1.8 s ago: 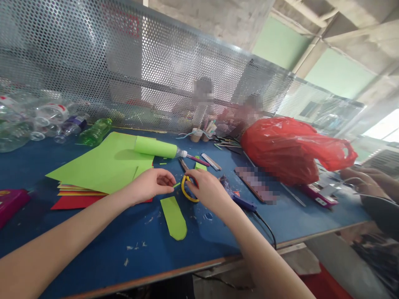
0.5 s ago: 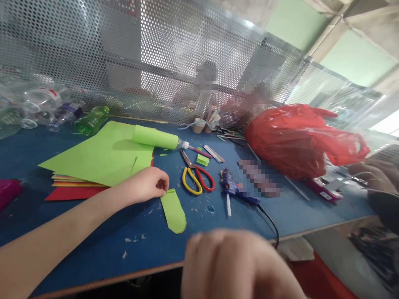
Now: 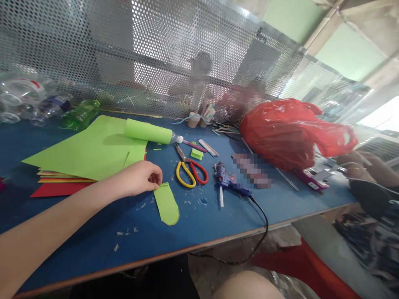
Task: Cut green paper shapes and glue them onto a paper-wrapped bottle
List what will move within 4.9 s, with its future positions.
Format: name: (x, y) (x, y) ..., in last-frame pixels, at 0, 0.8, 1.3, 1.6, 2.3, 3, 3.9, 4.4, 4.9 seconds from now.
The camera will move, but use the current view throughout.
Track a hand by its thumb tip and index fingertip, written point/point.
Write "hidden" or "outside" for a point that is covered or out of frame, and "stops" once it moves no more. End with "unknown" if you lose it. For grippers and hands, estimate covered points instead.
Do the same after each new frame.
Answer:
thin green paper strip: (163, 184) (167, 181) (168, 220) hidden hidden hidden hidden hidden hidden
blue hot glue gun: (229, 182) (225, 179) (228, 179) (189, 185) (180, 183) (179, 181) (184, 180) (186, 179) (191, 179)
left hand: (155, 186)/(158, 187) (161, 182)/(160, 184) (162, 217)/(170, 219) (171, 231)/(178, 215) (170, 225)/(176, 213) stops

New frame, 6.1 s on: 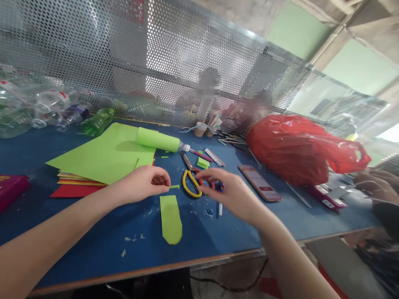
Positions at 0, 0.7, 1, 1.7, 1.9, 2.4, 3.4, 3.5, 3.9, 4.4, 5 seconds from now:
rounded green paper cutout: (171, 219) (171, 219) (171, 219) (171, 219) (171, 219) (171, 220) (171, 220) (170, 220) (170, 221) (168, 223) (171, 193)
thin green paper strip: (174, 187) (166, 194) (166, 195) (166, 196) (167, 197) (167, 196) (168, 198) (168, 198) (169, 200) (168, 201) (176, 177)
left hand: (169, 188)/(169, 189) (168, 181)/(163, 188) (162, 191)/(164, 193) (162, 191)/(163, 195) (163, 194)/(162, 197) (162, 197)/(163, 196) (165, 201)/(165, 205) (164, 198)/(164, 203) (164, 199)/(164, 201) (160, 201)/(161, 203) (171, 181)/(171, 177)
right hand: (201, 186)/(198, 179) (173, 193)/(170, 195) (172, 193)/(170, 196) (172, 194)/(170, 196) (171, 196)/(170, 198) (174, 195)/(169, 196) (176, 202)/(171, 205) (176, 198)/(170, 199) (175, 196)/(173, 197) (175, 200)/(174, 202) (183, 181)/(179, 181)

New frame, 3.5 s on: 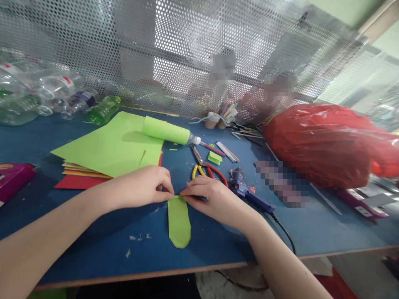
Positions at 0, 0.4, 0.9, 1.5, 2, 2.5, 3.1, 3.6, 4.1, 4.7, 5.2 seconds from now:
rounded green paper cutout: (179, 222) (178, 222) (176, 224) (180, 192) (181, 192) (183, 189) (185, 193) (189, 187) (185, 192) (172, 203) (183, 188)
thin green paper strip: (176, 197) (178, 198) (176, 199) (186, 174) (187, 174) (189, 172) (188, 172) (190, 169) (190, 169) (190, 189) (193, 174)
left hand: (172, 197)/(172, 202) (172, 197)/(172, 199) (167, 199)/(169, 201) (180, 179)/(181, 174) (182, 174)/(181, 174) (183, 173)/(183, 173) (184, 171)/(183, 172) (187, 171)/(185, 166) (185, 167)/(183, 167) (190, 176)/(193, 178) (188, 170)/(186, 171)
right hand: (186, 197)/(179, 197) (185, 194)/(181, 196) (184, 199)/(183, 201) (194, 179)/(189, 179) (193, 179)/(189, 175) (196, 176)/(191, 176) (198, 176)/(193, 173) (198, 172)/(197, 168) (202, 170)/(195, 169) (194, 183)/(190, 186) (197, 170)/(192, 174)

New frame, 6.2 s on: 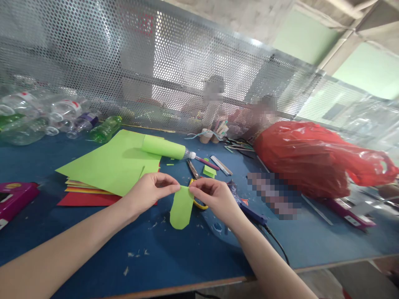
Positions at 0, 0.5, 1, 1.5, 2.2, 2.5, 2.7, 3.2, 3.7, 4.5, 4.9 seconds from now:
rounded green paper cutout: (181, 208) (181, 205) (181, 201) (181, 201) (184, 200) (184, 199) (185, 199) (205, 181) (194, 207) (191, 203) (188, 204)
left hand: (182, 186)/(180, 188) (182, 187)/(180, 189) (181, 188)/(182, 183) (182, 186)/(180, 185) (175, 174)/(176, 180) (175, 175)/(167, 189) (177, 175)/(175, 193) (184, 186)/(187, 180) (184, 190)/(186, 188) (150, 165)/(150, 162) (154, 166)/(153, 166)
right hand: (189, 188)/(189, 190) (189, 188)/(189, 192) (189, 187)/(189, 189) (189, 187)/(189, 190) (193, 183)/(192, 185) (193, 182)/(192, 185) (194, 180)/(192, 185) (190, 186)/(191, 193) (188, 190)/(187, 196) (194, 181)/(191, 181) (191, 184)/(189, 183)

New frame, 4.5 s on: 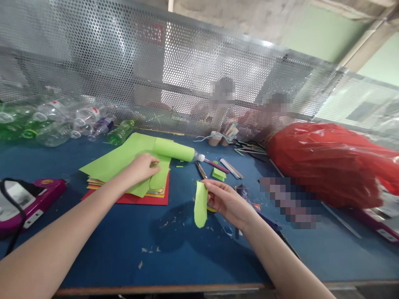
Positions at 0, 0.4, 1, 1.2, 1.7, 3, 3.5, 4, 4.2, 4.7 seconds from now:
rounded green paper cutout: (201, 204) (198, 206) (203, 203) (203, 204) (202, 206) (206, 249) stops
blue hot glue gun: (252, 208) (252, 208) (252, 208) (252, 208) (252, 208) (252, 208) (250, 207) (263, 205) (277, 225) (244, 225)
bottle wrapped in green paper: (176, 151) (176, 151) (176, 151) (176, 151) (181, 152) (180, 183) (178, 179) (179, 181) (179, 181) (183, 184)
left hand: (160, 167)/(160, 164) (165, 168)/(163, 168) (161, 174)/(161, 175) (161, 175)/(159, 175) (181, 162)/(186, 145) (194, 186)/(189, 171) (193, 169)/(189, 162) (190, 163)/(185, 164) (186, 163)/(186, 180) (191, 166)/(191, 182)
right hand: (204, 183)/(200, 183) (201, 186)/(198, 185) (204, 185)/(201, 185) (203, 186)/(201, 187) (199, 193)/(196, 190) (205, 223)/(200, 220) (261, 221)/(253, 205) (261, 213)/(262, 205) (256, 225)/(247, 217) (228, 229)/(226, 220)

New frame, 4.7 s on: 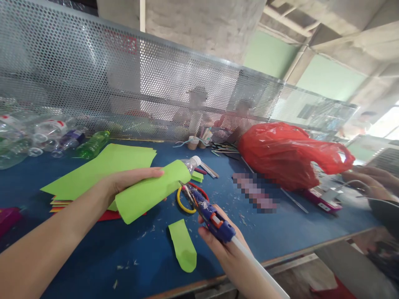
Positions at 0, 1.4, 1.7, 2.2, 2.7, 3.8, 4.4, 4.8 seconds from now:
rounded green paper cutout: (183, 246) (183, 246) (183, 246) (183, 246) (183, 246) (187, 212) (184, 209) (185, 209)
blue hot glue gun: (212, 218) (211, 221) (219, 214) (226, 203) (246, 216) stops
bottle wrapped in green paper: (157, 190) (156, 192) (156, 192) (153, 189) (156, 191) (154, 200) (156, 205) (157, 205)
left hand: (163, 172)/(167, 186) (165, 173)/(167, 185) (163, 174)/(165, 184) (158, 170)/(164, 188) (158, 182)/(168, 168) (167, 183)/(169, 176) (171, 190)/(175, 183) (171, 195)/(177, 181)
right hand: (198, 225)/(198, 217) (200, 226)/(197, 221) (206, 219)/(207, 218) (236, 212)/(226, 201) (228, 202)/(221, 194) (198, 194)/(194, 193) (194, 192)/(190, 192) (195, 193)/(190, 193)

